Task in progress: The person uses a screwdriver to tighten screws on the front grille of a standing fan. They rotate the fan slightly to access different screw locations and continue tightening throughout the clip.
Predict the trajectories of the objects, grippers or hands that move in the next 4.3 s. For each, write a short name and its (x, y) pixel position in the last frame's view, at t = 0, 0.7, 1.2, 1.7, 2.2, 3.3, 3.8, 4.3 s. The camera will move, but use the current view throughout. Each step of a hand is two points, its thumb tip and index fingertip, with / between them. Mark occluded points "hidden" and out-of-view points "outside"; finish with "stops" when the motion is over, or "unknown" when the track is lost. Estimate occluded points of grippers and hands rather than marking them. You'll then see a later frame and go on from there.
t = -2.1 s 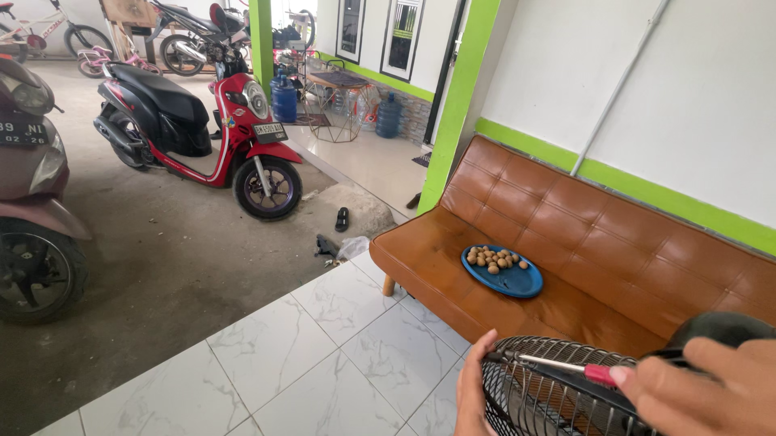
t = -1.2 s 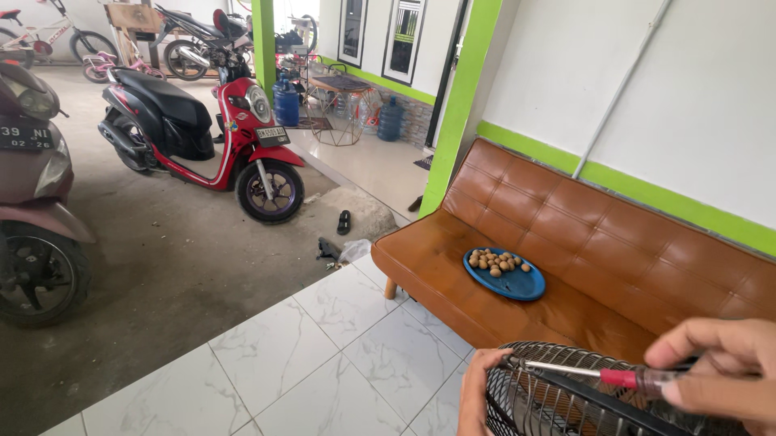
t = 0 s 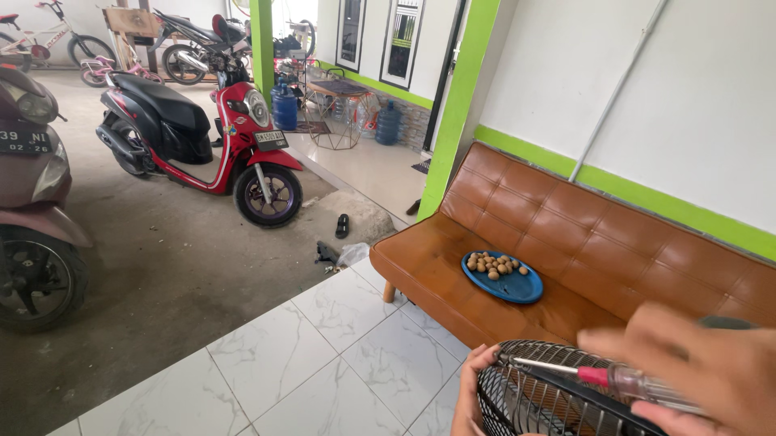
screwdriver with red and clear handle: (603, 378) (616, 373) (593, 367) (584, 384) (601, 371) (573, 382) (536, 372) (535, 388)
black standing fan with wire grille: (604, 409) (609, 409) (608, 410) (608, 416) (615, 419) (622, 431) outside outside
left hand: (546, 430)/(494, 348) (556, 431)/(501, 350) (553, 423)/(506, 348) (557, 430)/(504, 345) (554, 428)/(502, 344) (525, 435)/(479, 353) (509, 432)/(472, 345) outside/(461, 347)
right hand: (653, 401)/(613, 354) (662, 397)/(629, 357) (647, 391)/(618, 368) (624, 404)/(610, 373) (626, 388)/(618, 378) (589, 407)/(581, 360) (573, 407)/(548, 358) (585, 431)/(589, 397)

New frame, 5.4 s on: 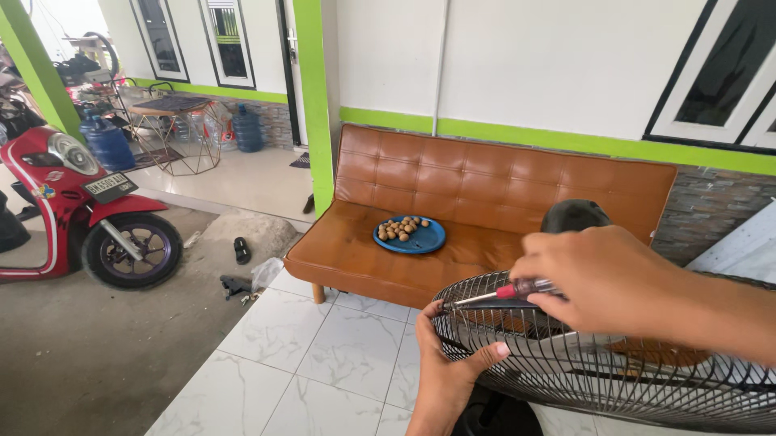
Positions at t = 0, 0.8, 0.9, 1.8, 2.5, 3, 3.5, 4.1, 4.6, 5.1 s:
screwdriver with red and clear handle: (513, 291) (501, 290) (511, 289) (502, 303) (537, 309) (518, 302) (535, 293) (531, 304) (525, 292) (525, 305)
black standing fan with wire grille: (594, 351) (598, 348) (597, 349) (604, 354) (603, 351) (603, 351) (618, 341) (593, 340) (580, 332) (572, 332)
left hand: (507, 345)/(451, 300) (499, 341)/(448, 300) (504, 342)/(445, 298) (485, 343)/(444, 301) (515, 292)/(527, 316) (488, 307)/(490, 316) (464, 317)/(461, 302) (454, 308)/(453, 311) (448, 305)/(454, 303) (454, 312)/(456, 308)
right hand: (540, 303)/(522, 281) (550, 295)/(512, 277) (547, 300)/(520, 269) (558, 318)/(514, 288) (559, 317)/(557, 297) (584, 311)/(544, 289) (594, 301)/(569, 284) (578, 323)/(552, 291) (555, 305)/(553, 287) (576, 322)/(539, 303)

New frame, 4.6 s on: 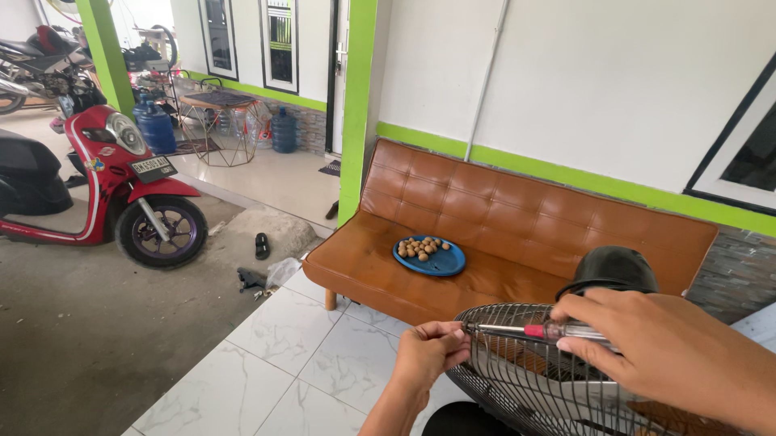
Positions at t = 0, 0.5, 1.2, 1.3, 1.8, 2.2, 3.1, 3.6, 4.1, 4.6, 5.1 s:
screwdriver with red and clear handle: (541, 331) (539, 344) (532, 342) (534, 343) (551, 350) (545, 352) (552, 355) (534, 351) (524, 340) (504, 332) (516, 325)
black standing fan with wire grille: (597, 383) (588, 382) (585, 386) (584, 388) (588, 385) (581, 380) stops
left hand: (457, 331)/(464, 330) (463, 340)/(465, 335) (457, 334)/(461, 329) (463, 331)/(470, 324) (459, 336)/(459, 329) (458, 338)/(459, 326) (461, 348)/(454, 338) (453, 343)/(452, 333) (454, 342)/(453, 333) (452, 339)/(453, 330) (459, 343)/(459, 334)
right hand: (571, 349)/(571, 331) (592, 372)/(554, 344) (596, 365)/(552, 330) (602, 370)/(557, 333) (571, 371)/(575, 358) (561, 374)/(567, 362) (570, 377)/(577, 369) (546, 368)/(552, 351) (537, 352)/(550, 349) (556, 350)/(515, 319) (544, 335)/(540, 312)

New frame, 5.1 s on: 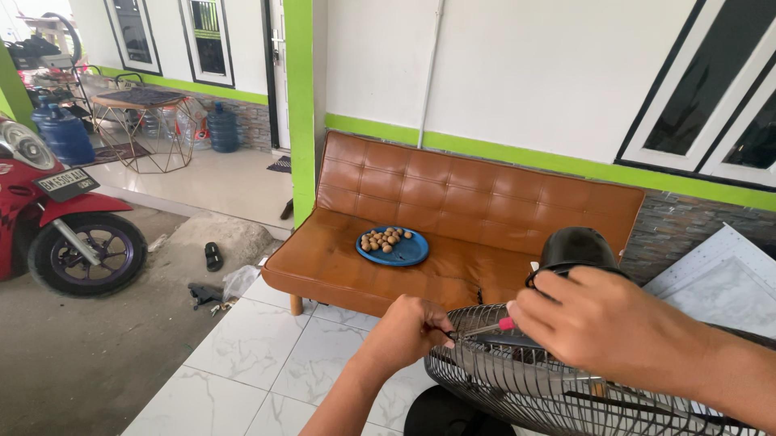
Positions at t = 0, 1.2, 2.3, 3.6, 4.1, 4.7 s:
screwdriver with red and clear handle: (509, 323) (530, 331) (525, 325) (523, 325) (519, 327) (530, 326)
right hand: (538, 330)/(531, 307) (565, 362)/(541, 313) (544, 333)/(550, 318) (559, 348)/(529, 322) (572, 354)/(520, 315) (574, 340)/(553, 313)

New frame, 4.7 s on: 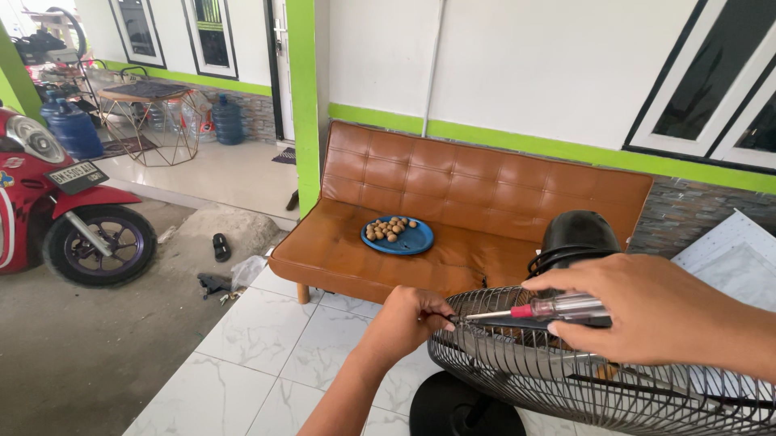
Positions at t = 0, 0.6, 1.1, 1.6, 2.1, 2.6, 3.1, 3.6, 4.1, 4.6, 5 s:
right hand: (575, 325)/(554, 298) (558, 329)/(546, 307) (571, 331)/(531, 308) (586, 320)/(536, 295) (551, 299)/(542, 294) (582, 306)/(574, 300) (582, 303)/(570, 300) (583, 302)/(570, 300) (582, 302)/(568, 300) (573, 321)/(544, 291) (562, 326)/(552, 307)

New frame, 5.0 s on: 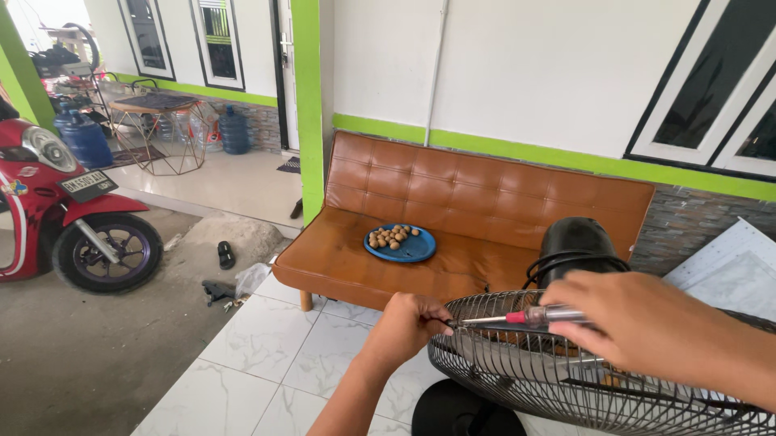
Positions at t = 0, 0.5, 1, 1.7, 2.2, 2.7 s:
right hand: (562, 333)/(552, 315) (569, 331)/(528, 309) (578, 333)/(529, 310) (542, 333)/(535, 300) (552, 348)/(533, 301) (550, 333)/(532, 304)

